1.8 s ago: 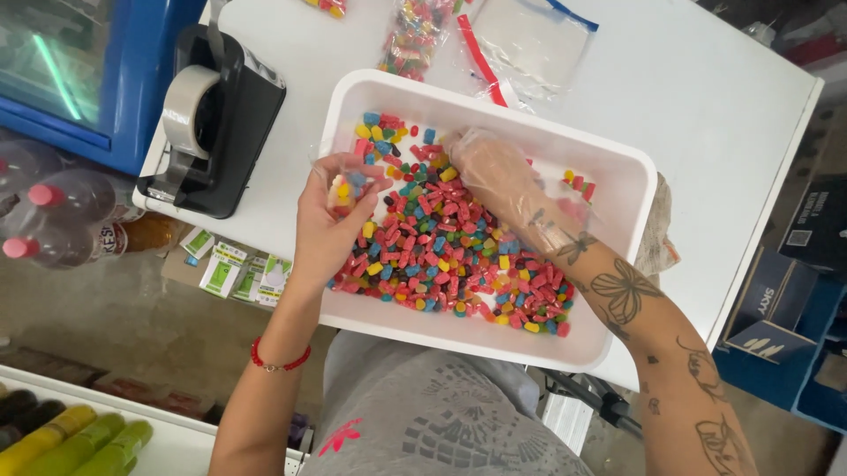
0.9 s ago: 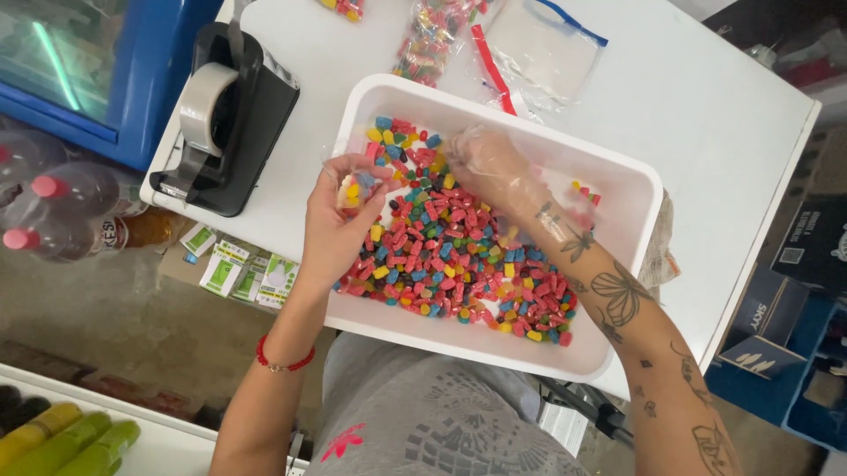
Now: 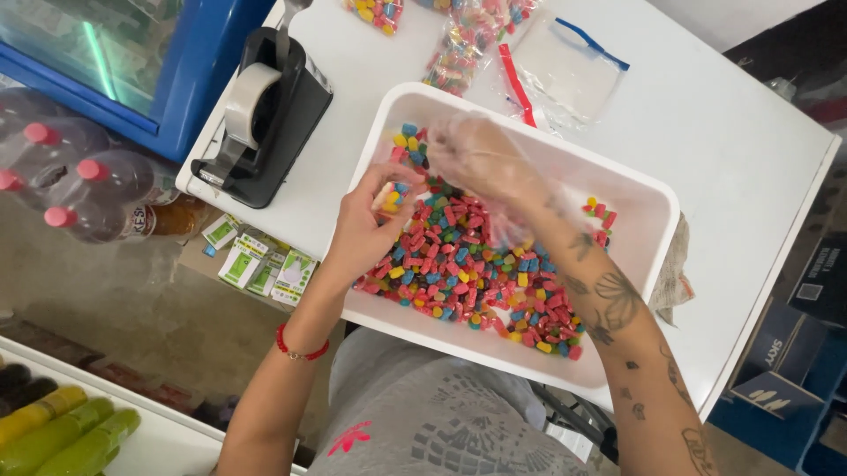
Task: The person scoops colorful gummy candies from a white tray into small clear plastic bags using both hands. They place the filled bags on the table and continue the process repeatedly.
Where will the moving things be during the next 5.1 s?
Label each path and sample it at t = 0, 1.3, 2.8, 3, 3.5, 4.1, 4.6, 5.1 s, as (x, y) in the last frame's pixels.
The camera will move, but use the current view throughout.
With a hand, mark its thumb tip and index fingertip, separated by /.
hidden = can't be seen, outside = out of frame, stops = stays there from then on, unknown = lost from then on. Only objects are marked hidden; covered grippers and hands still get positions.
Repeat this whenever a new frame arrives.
small clear bag of gummy candies: (390, 197) (382, 179) (442, 227) (456, 246) (473, 257) (486, 138) (530, 84) (553, 173)
left hand: (414, 204)/(414, 174) (406, 190)/(399, 155) (460, 261)/(474, 209) (452, 295)/(494, 226) (473, 299)/(520, 248) (487, 121)/(514, 126) (546, 128)/(581, 75) (553, 186)/(575, 164)
right hand: (433, 167)/(429, 161) (399, 189)/(408, 183) (498, 324)/(495, 318) (498, 324)/(493, 318) (499, 333)/(493, 323) (492, 316)/(497, 330) (595, 239)/(596, 237) (636, 148)/(646, 147)

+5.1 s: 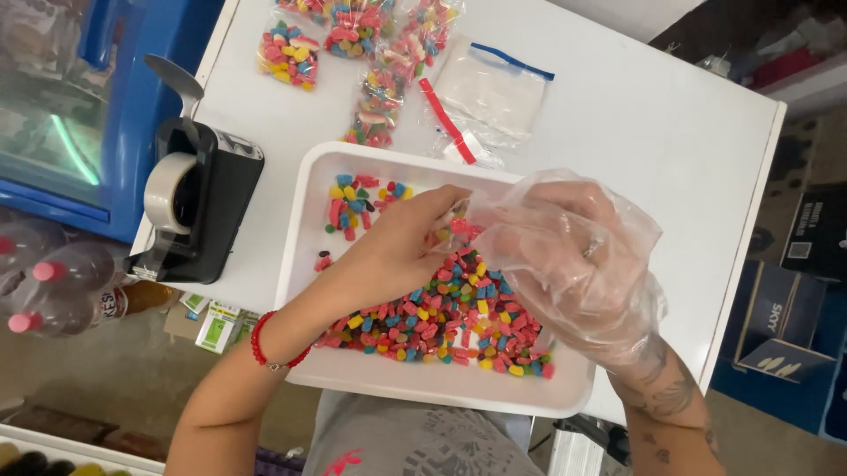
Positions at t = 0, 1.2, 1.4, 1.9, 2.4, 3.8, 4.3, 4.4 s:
small clear bag of gummy candies: (450, 230) (435, 225) (417, 238) (360, 172) (387, 210) (392, 222) (388, 223) (385, 219)
left hand: (452, 243)/(469, 218) (445, 268)/(481, 200) (423, 282)/(464, 209) (347, 132)/(405, 109) (413, 232)/(413, 185) (395, 241)/(407, 200) (411, 249)/(414, 209) (409, 244)/(409, 205)
right hand: (501, 212)/(492, 223) (436, 196)/(472, 162) (412, 197)/(456, 175) (533, 120)/(549, 109) (488, 250)/(482, 245) (426, 203)/(417, 200) (474, 165)/(473, 173) (457, 188)/(449, 186)

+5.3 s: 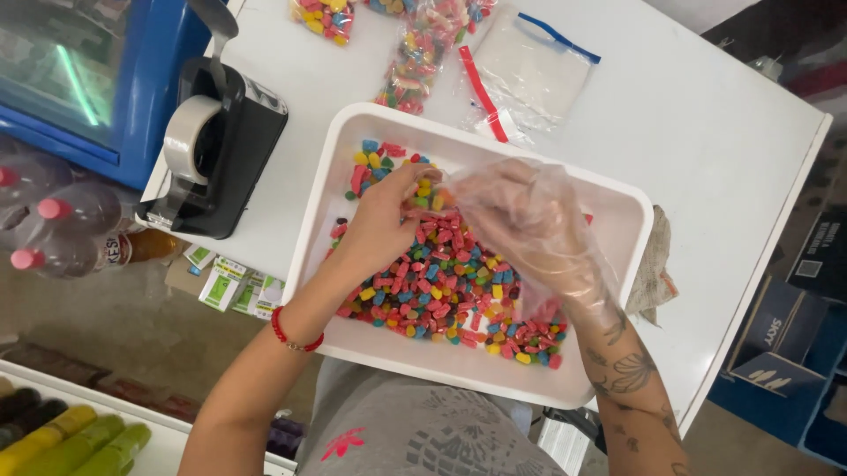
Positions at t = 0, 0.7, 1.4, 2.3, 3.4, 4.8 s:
small clear bag of gummy candies: (427, 194) (404, 155) (372, 106) (370, 124) (383, 137) (384, 121)
white tray of gummy candies: (466, 258) (466, 258) (457, 306) (453, 292) stops
left hand: (416, 213)/(438, 175) (410, 134)/(450, 127) (390, 89)/(396, 87) (377, 103)/(383, 110) (397, 121)/(397, 124) (381, 98)/(380, 93)
right hand: (460, 191)/(469, 206) (561, 157)/(561, 165) (450, 206)/(464, 207) (425, 53)/(441, 58) (442, 59)/(460, 55) (550, 159)/(549, 178)

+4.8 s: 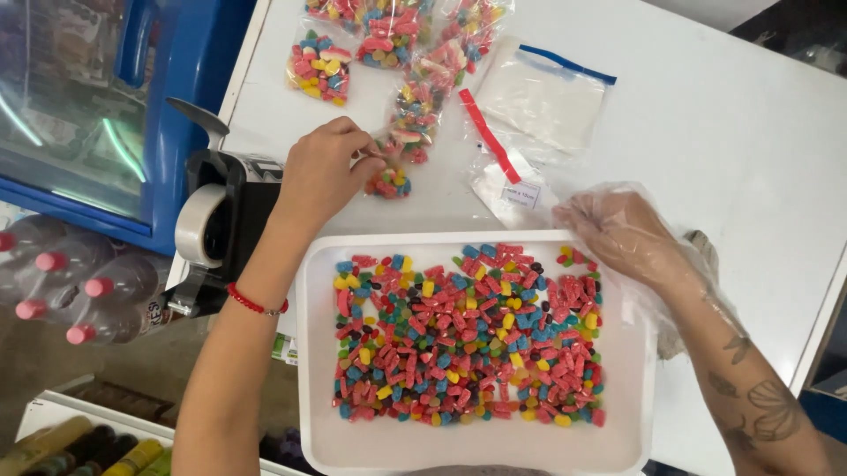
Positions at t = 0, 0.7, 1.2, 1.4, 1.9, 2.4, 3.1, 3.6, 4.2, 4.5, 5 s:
small empty clear plastic bag: hidden hidden hidden hidden hidden hidden (493, 228) (533, 421) (549, 418) (536, 460) outside
clear bag packet with red strip: (508, 175) (504, 180) (510, 184) (510, 182) (515, 194) (508, 188) (499, 182) stops
left hand: (375, 163)/(373, 160) (464, 158)/(469, 158) (470, 163)/(477, 165) (472, 171)/(473, 165) (493, 185)/(485, 174) (477, 167)/(476, 164) (472, 220)/(473, 212) (527, 428)/(520, 403) (534, 427)/(526, 429) (532, 461)/(538, 415) (535, 460)/(521, 447)
right hand: (560, 210)/(562, 227) (496, 158)/(502, 152) (545, 183)/(542, 183) (549, 181)/(542, 181) (547, 182)/(541, 182) (547, 184)/(544, 182) (560, 158)/(557, 146) (554, 416)/(550, 413) (566, 403)/(575, 436) (559, 422)/(570, 435) (547, 441)/(558, 449)

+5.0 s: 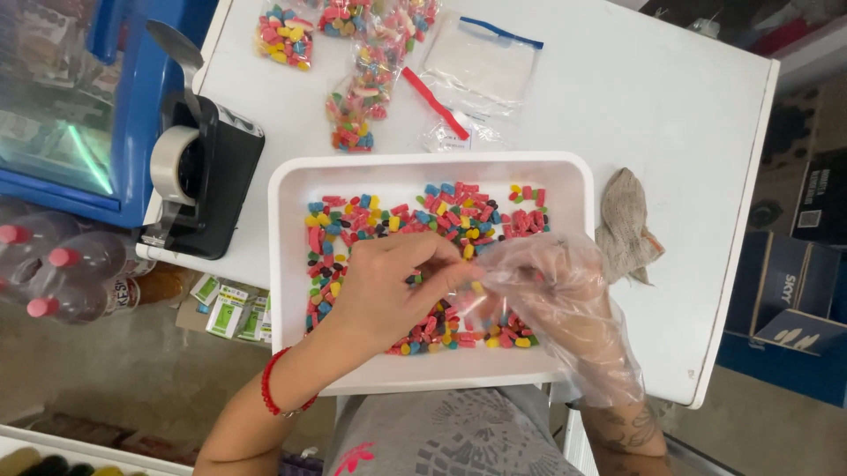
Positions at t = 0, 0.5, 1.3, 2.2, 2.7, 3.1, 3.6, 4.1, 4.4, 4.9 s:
small empty clear plastic bag: (478, 294) (475, 292) (480, 301) (493, 309) (493, 313) (491, 302) (478, 319) (465, 300) (464, 319) (475, 312)
left hand: (475, 268)/(464, 263) (475, 268)/(471, 280) (475, 276)/(462, 296) (483, 312)/(451, 312) (464, 309)/(464, 307) (460, 283)/(471, 290) (484, 317)/(466, 310) (446, 293)/(468, 281) (470, 309)/(464, 310) (463, 304)/(461, 307)
right hand: (485, 256)/(495, 264) (484, 267)/(495, 273) (484, 282)/(491, 277) (497, 275)/(517, 265) (482, 278)/(491, 270) (501, 271)/(505, 268) (482, 266)/(490, 270) (494, 270)/(505, 279) (486, 272)/(498, 284) (474, 266)/(489, 286)

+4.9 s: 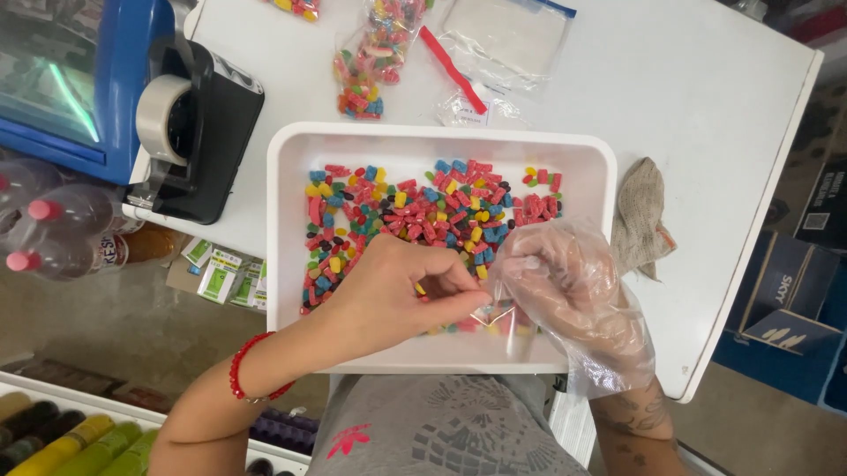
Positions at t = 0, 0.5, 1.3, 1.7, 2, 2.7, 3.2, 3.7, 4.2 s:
small empty clear plastic bag: (496, 315) (497, 320) (504, 315) (501, 316) (498, 317) (453, 250) (464, 267) (479, 271) (479, 293)
left hand: (481, 303)/(479, 305) (490, 307)/(487, 304) (499, 309)/(492, 314) (495, 327)/(471, 311) (468, 308)/(482, 310) (449, 265)/(441, 269) (470, 285)/(456, 238) (470, 255)/(484, 240) (501, 281)/(473, 272)
right hand: (501, 266)/(515, 289) (489, 269)/(490, 287) (501, 260)/(488, 271) (500, 261)/(495, 267) (501, 253)/(510, 264) (548, 323)/(517, 298) (486, 256)/(497, 250) (490, 253)/(495, 253) (495, 269)/(514, 249)

